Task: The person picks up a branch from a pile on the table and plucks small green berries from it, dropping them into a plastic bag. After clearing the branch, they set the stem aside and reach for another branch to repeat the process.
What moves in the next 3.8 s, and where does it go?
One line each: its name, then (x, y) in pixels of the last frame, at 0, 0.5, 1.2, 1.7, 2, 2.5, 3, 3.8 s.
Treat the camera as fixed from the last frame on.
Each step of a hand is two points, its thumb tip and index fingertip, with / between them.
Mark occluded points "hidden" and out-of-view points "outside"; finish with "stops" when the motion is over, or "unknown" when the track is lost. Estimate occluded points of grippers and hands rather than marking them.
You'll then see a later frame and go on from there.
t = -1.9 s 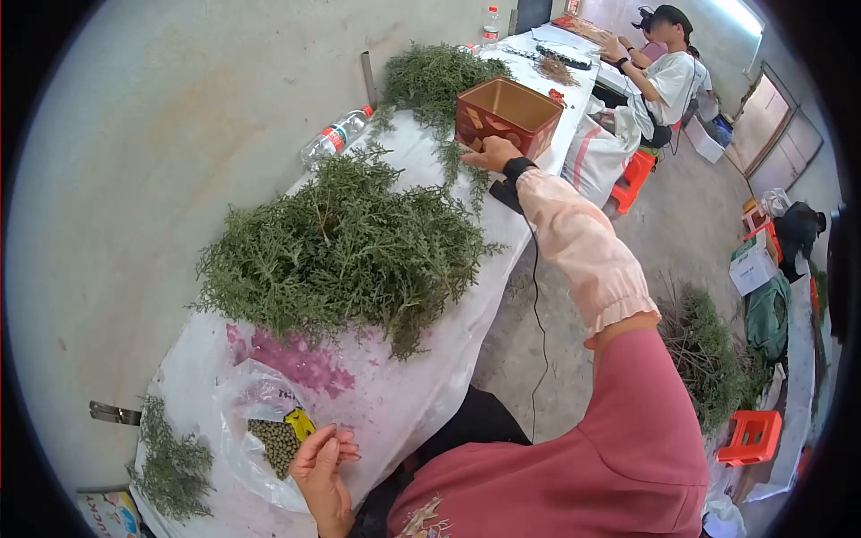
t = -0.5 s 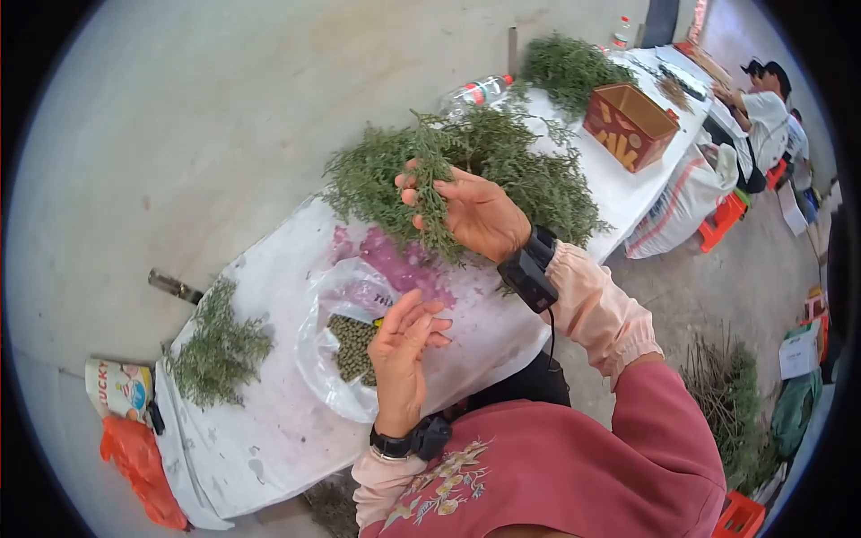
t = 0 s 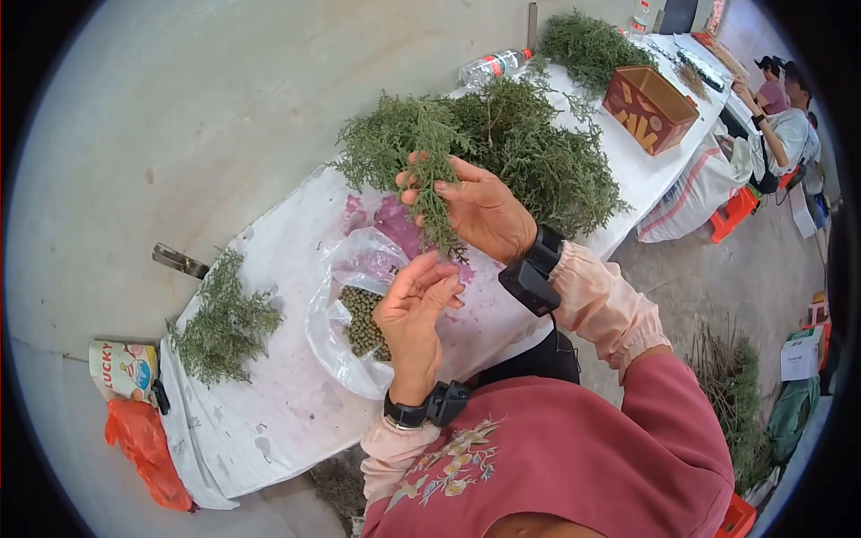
leafy cypress branch: (433, 186) (449, 186) (418, 192) (413, 176) (498, 174) hidden hidden hidden
small cypress sprig: hidden hidden hidden (433, 246) (437, 216) (472, 276) (461, 318) (443, 374)
left hand: (447, 281)/(435, 254) (449, 275)/(446, 257) (435, 278)/(432, 260) (414, 278)/(417, 270) (390, 279)/(398, 277) (394, 327)/(400, 330) (408, 338)/(411, 335) (392, 346)/(390, 332)
right hand: (441, 184)/(414, 156) (455, 191)/(426, 158) (425, 202)/(396, 179) (438, 210)/(419, 176) (509, 173)/(483, 142) (524, 125)/(507, 94) (431, 344)/(412, 330) (415, 329)/(403, 335)

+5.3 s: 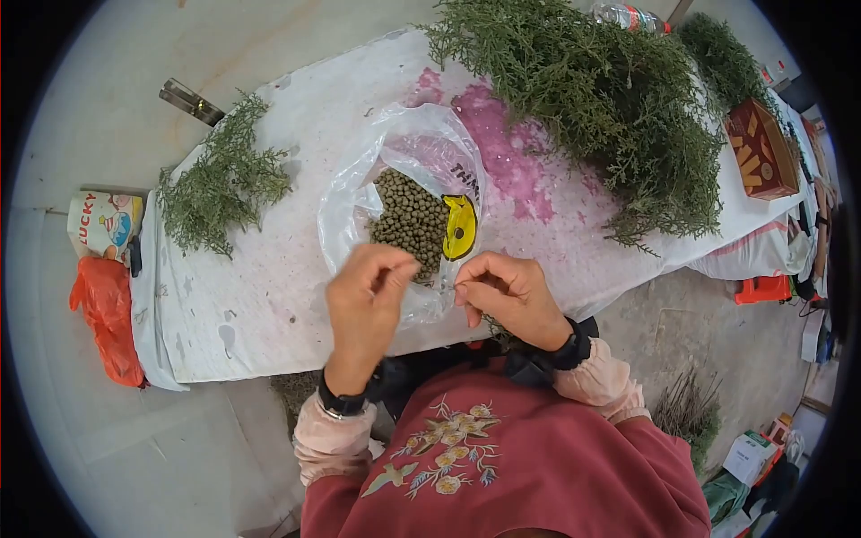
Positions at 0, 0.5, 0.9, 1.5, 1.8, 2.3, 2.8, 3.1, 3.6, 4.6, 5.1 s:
small cypress sprig: (495, 330) (491, 317) (464, 320) (467, 313) (458, 327) (455, 323) (451, 326) (454, 327) (456, 329) (455, 327) (455, 317)
left hand: (412, 269)/(407, 255) (394, 257)/(395, 243) (401, 268)/(416, 253) (391, 271)/(401, 261) (383, 274)/(396, 265) (384, 269)/(396, 266) (383, 269)/(395, 265) (387, 267)/(397, 266) (388, 269)/(397, 269) (391, 269)/(401, 275) (391, 262)/(402, 263)
right hand: (465, 291)/(462, 291) (466, 259)/(461, 262) (437, 264)/(431, 260) (443, 267)/(437, 263) (425, 276)/(422, 273) (423, 269)/(421, 264) stops

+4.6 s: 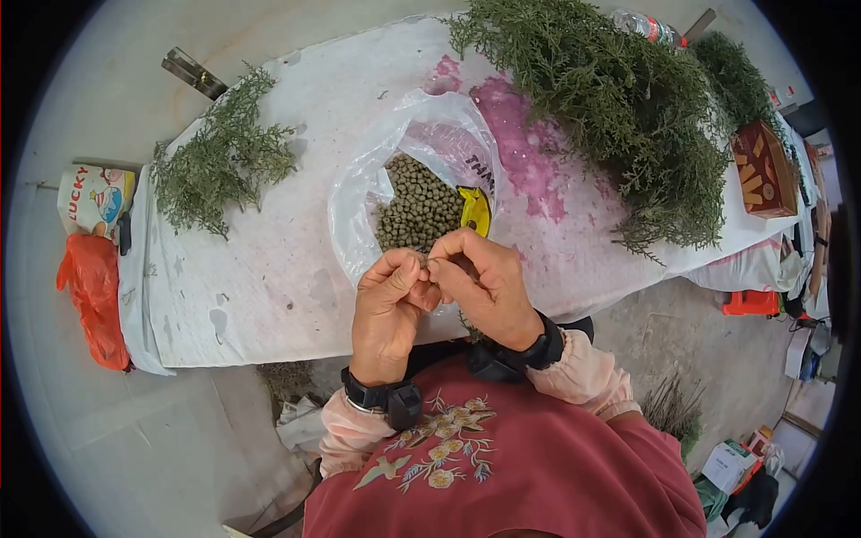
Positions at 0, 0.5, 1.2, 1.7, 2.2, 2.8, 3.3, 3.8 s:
small cypress sprig: (470, 323) (470, 313) (456, 300) (456, 302) (464, 302) (454, 309) (237, 260) hidden
left hand: (406, 259)/(416, 266) (406, 251)/(417, 253) (395, 247)/(408, 248) (393, 246)/(405, 248) (396, 248)/(405, 257) (387, 249)/(400, 233) (228, 227)/(229, 212) (175, 205)/(196, 175)
right hand: (440, 263)/(438, 261) (438, 259)/(435, 256) (430, 254)/(424, 255) (424, 253)/(419, 253) (423, 253)/(421, 257) (430, 245)/(426, 246) (621, 138)/(620, 115) (724, 86)/(736, 77)

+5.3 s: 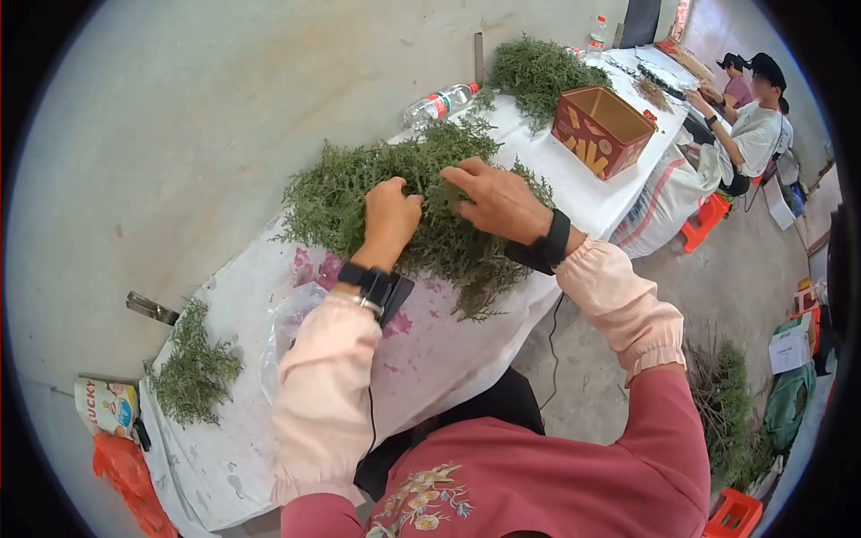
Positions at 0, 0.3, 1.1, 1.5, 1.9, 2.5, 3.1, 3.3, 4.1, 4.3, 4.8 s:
bare forked twig: hidden (422, 181) (252, 378) (206, 440) (191, 460) (168, 491) outside hidden hidden hidden hidden
small cypress sprig: hidden hidden hidden hidden hidden hidden hidden hidden (449, 410) (436, 408) (396, 400)
left hand: (414, 194)/(406, 187) (423, 188)/(415, 190) (266, 412)/(282, 396) (217, 462)/(225, 449) (202, 476)/(207, 469) (181, 500)/(181, 494) outside outside (453, 420)/(445, 394) (446, 414)/(450, 398) (383, 415)/(369, 395)
right hand: (468, 201)/(451, 171) (454, 186)/(426, 157) (493, 218)/(461, 183) (465, 343)/(451, 321) (453, 321)/(449, 300) (445, 319)/(441, 302) (447, 322)/(443, 302) (469, 325)/(455, 304) (433, 305)/(396, 299) (432, 306)/(390, 302) (403, 426)/(390, 397)

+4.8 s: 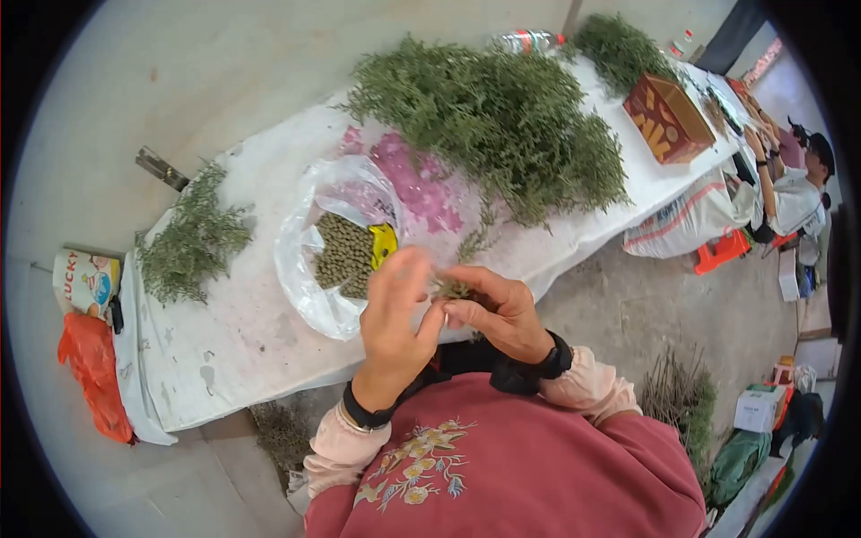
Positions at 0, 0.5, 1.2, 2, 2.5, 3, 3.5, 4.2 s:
small cypress sprig: (455, 288) (428, 319) (408, 324) (397, 322) (411, 316) (421, 320) stops
left hand: (434, 303)/(432, 272) (382, 286)/(381, 267) (378, 285)/(379, 283) (380, 288)/(375, 287) (358, 294)/(351, 285) (348, 287)/(343, 274) (337, 290)/(334, 281) (329, 279)/(333, 278)
right hand: (456, 320)/(446, 285) (412, 289)/(394, 297) (396, 292)/(385, 269) (392, 281)/(385, 272) (402, 282)/(395, 279) (404, 282)/(396, 278) (399, 282)/(393, 280) (397, 282)/(393, 283)

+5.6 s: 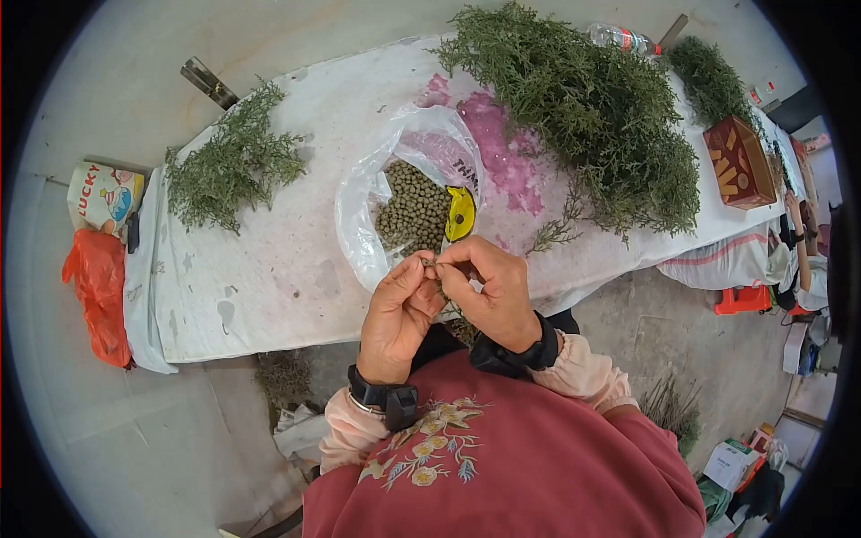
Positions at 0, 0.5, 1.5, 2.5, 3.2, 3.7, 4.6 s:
left hand: (410, 266)/(426, 256) (413, 265)/(427, 257) (422, 266)/(435, 261) (420, 260)/(429, 254) (422, 260)/(432, 258) (428, 260)/(435, 245) (151, 198)/(162, 188)
right hand: (447, 268)/(446, 262) (446, 269)/(448, 263) (451, 274)/(453, 268) (448, 262)/(446, 261) (450, 262)/(450, 263) (470, 259)/(469, 260) (565, 258)/(548, 243)

